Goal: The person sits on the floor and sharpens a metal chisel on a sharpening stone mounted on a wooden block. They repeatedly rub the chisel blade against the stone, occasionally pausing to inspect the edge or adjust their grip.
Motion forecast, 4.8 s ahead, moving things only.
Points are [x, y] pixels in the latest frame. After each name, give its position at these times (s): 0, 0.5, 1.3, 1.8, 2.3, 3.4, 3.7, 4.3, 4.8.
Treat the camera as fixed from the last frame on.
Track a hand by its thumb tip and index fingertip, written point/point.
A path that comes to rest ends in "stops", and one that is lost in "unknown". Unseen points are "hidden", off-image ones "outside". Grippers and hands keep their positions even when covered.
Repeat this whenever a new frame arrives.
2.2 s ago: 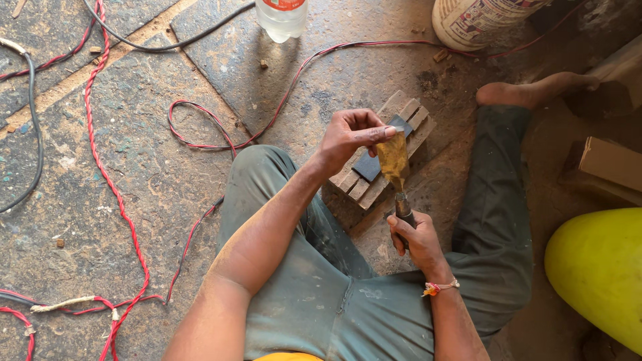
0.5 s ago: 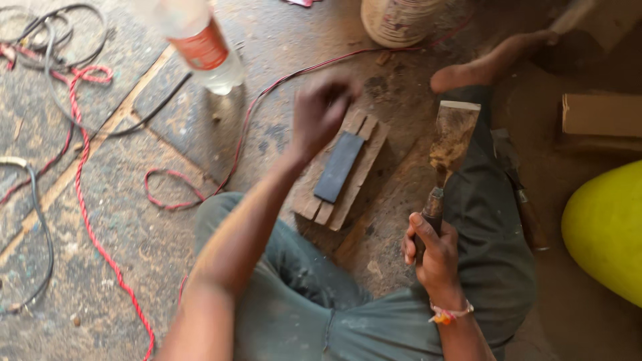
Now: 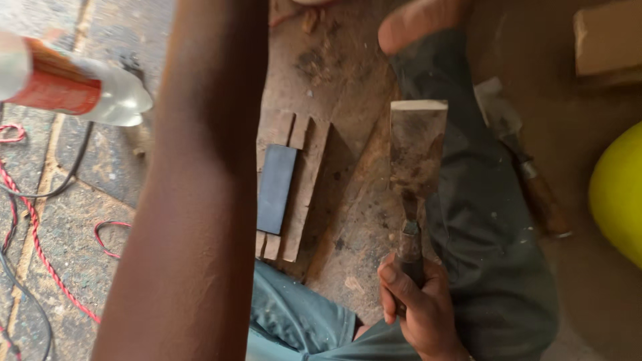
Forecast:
wide metal chisel with dark handle: [411, 201] [414, 186] hidden hidden hidden [352, 211] [358, 205] [349, 234] [355, 214]
dark sharpening stone on wooden block: [279, 189] [279, 189] [298, 185] [298, 190] [300, 202] [253, 209] stops
right hand: [386, 265]/[385, 284] [392, 248]/[389, 266] [370, 194]/[390, 186] unknown

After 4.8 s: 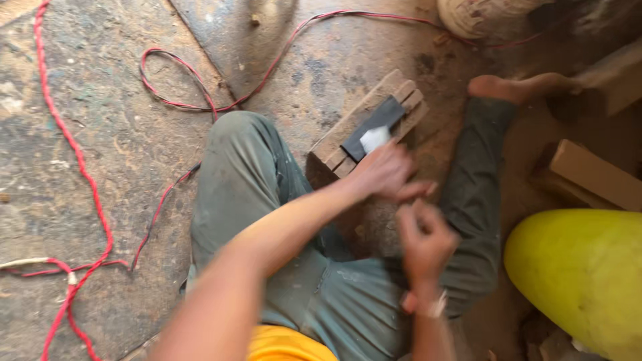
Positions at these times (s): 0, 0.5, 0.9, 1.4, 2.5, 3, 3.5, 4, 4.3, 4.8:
wide metal chisel with dark handle: [399, 178] [401, 176] [429, 146] [433, 141] [428, 142] [433, 134] [433, 136] [441, 143] [391, 186] [389, 189]
left hand: [428, 190]/[399, 173] [431, 185]/[402, 175] [459, 152]/[429, 148] [465, 142]/[434, 142] [458, 138]/[430, 137] [463, 131]/[431, 133] [460, 136]/[434, 131] [465, 143]/[442, 140] [407, 187]/[382, 181] [408, 193]/[383, 186]
right hand: [408, 207]/[415, 203] [407, 206]/[416, 202] [437, 170]/[449, 162] [443, 162]/[456, 153] [439, 166]/[449, 156] [445, 158]/[457, 148] [443, 155]/[455, 149] [451, 162]/[462, 155] [405, 214]/[416, 209] [401, 217]/[414, 212]

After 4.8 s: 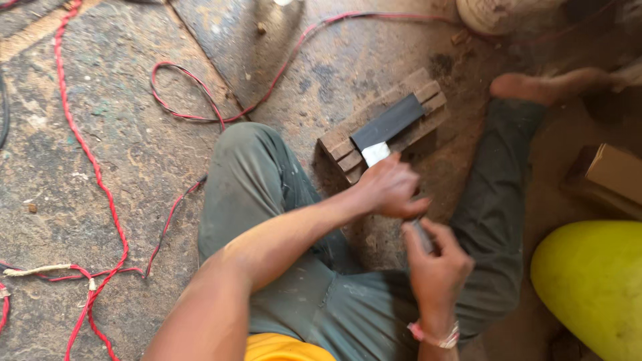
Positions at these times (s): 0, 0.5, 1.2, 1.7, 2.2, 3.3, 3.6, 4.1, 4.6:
wide metal chisel with dark handle: [401, 198] [397, 193] [438, 150] [434, 150] [428, 150] [453, 154] [392, 201] [398, 201] [404, 194]
left hand: [422, 201]/[397, 193] [423, 192]/[393, 187] [459, 155]/[438, 149] [455, 151]/[433, 146] [443, 160]/[436, 152] [473, 156]/[451, 153] [416, 197]/[390, 190] [422, 193]/[400, 182] [433, 188]/[406, 184]
right hand: [413, 229]/[427, 223] [411, 221]/[424, 217] [452, 176]/[463, 171] [447, 177]/[459, 172] [441, 176]/[450, 174] [466, 180]/[479, 173] [409, 231]/[422, 221] [409, 231]/[423, 222] [416, 221]/[430, 211]

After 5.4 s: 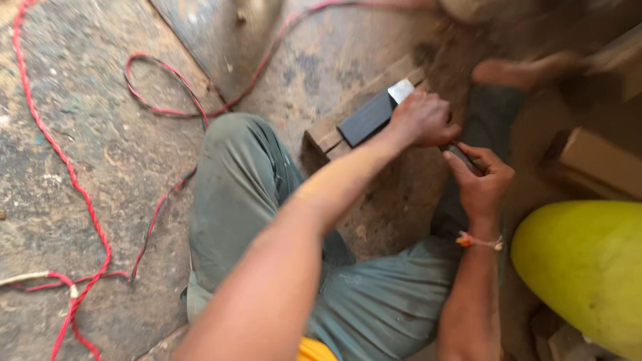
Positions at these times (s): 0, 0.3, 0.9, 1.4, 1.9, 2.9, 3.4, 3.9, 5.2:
wide metal chisel with dark handle: [434, 129] [376, 172] [399, 156] [395, 176] [394, 183] [391, 184] [386, 190] [389, 189] [444, 134]
left hand: [457, 127]/[441, 125] [397, 171]/[376, 167] [420, 157]/[401, 145] [411, 178]/[389, 167] [413, 183]/[392, 174] [410, 181]/[383, 180] [405, 187]/[379, 182] [414, 184]/[389, 178] [471, 139]/[444, 133]
right hand: [447, 151]/[458, 143] [393, 203]/[406, 195] [414, 186]/[423, 180] [408, 206]/[418, 200] [406, 212]/[418, 205] [405, 214]/[418, 208] [397, 216]/[411, 209] [401, 214]/[415, 209] [455, 158]/[466, 153]

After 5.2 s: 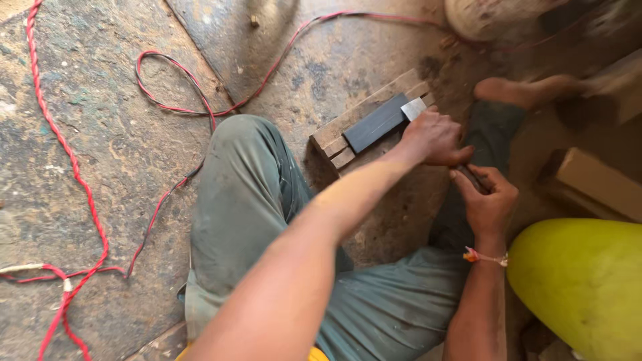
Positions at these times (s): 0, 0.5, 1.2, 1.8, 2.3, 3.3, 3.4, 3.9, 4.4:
wide metal chisel with dark handle: [445, 147] [436, 148] [407, 171] [385, 187] [389, 185] [410, 184] [389, 197] [386, 197] [391, 191]
left hand: [471, 153]/[445, 147] [453, 153]/[434, 144] [434, 165]/[411, 161] [407, 184]/[385, 179] [413, 183]/[388, 180] [435, 182]/[412, 172] [410, 197]/[386, 190] [409, 195]/[387, 187] [416, 189]/[391, 183]
right hand: [455, 171]/[466, 167] [443, 175]/[454, 166] [418, 198]/[429, 189] [396, 213]/[408, 205] [402, 213]/[414, 205] [417, 211]/[429, 205] [400, 228]/[414, 220] [400, 225]/[414, 218] [404, 220]/[416, 213]

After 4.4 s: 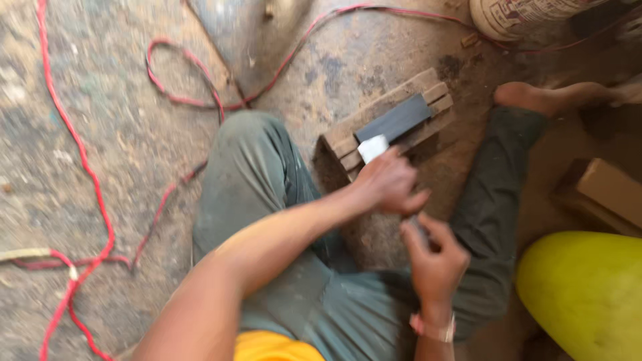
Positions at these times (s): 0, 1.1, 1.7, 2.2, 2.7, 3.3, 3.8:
wide metal chisel with dark handle: [400, 195] [469, 168] [446, 156] [400, 155] [400, 155] [392, 157] [426, 166]
left hand: [426, 194]/[401, 185] [432, 148]/[421, 104] [384, 124]/[363, 97] [372, 100]/[357, 77] [366, 93]/[354, 78] [368, 92]/[356, 79] [354, 77]/[352, 81]
right hand: [413, 225]/[425, 219] [465, 198]/[476, 195] [444, 192]/[461, 186] [409, 193]/[427, 183] [411, 193]/[430, 182] [403, 195]/[424, 182] [419, 193]/[430, 180]

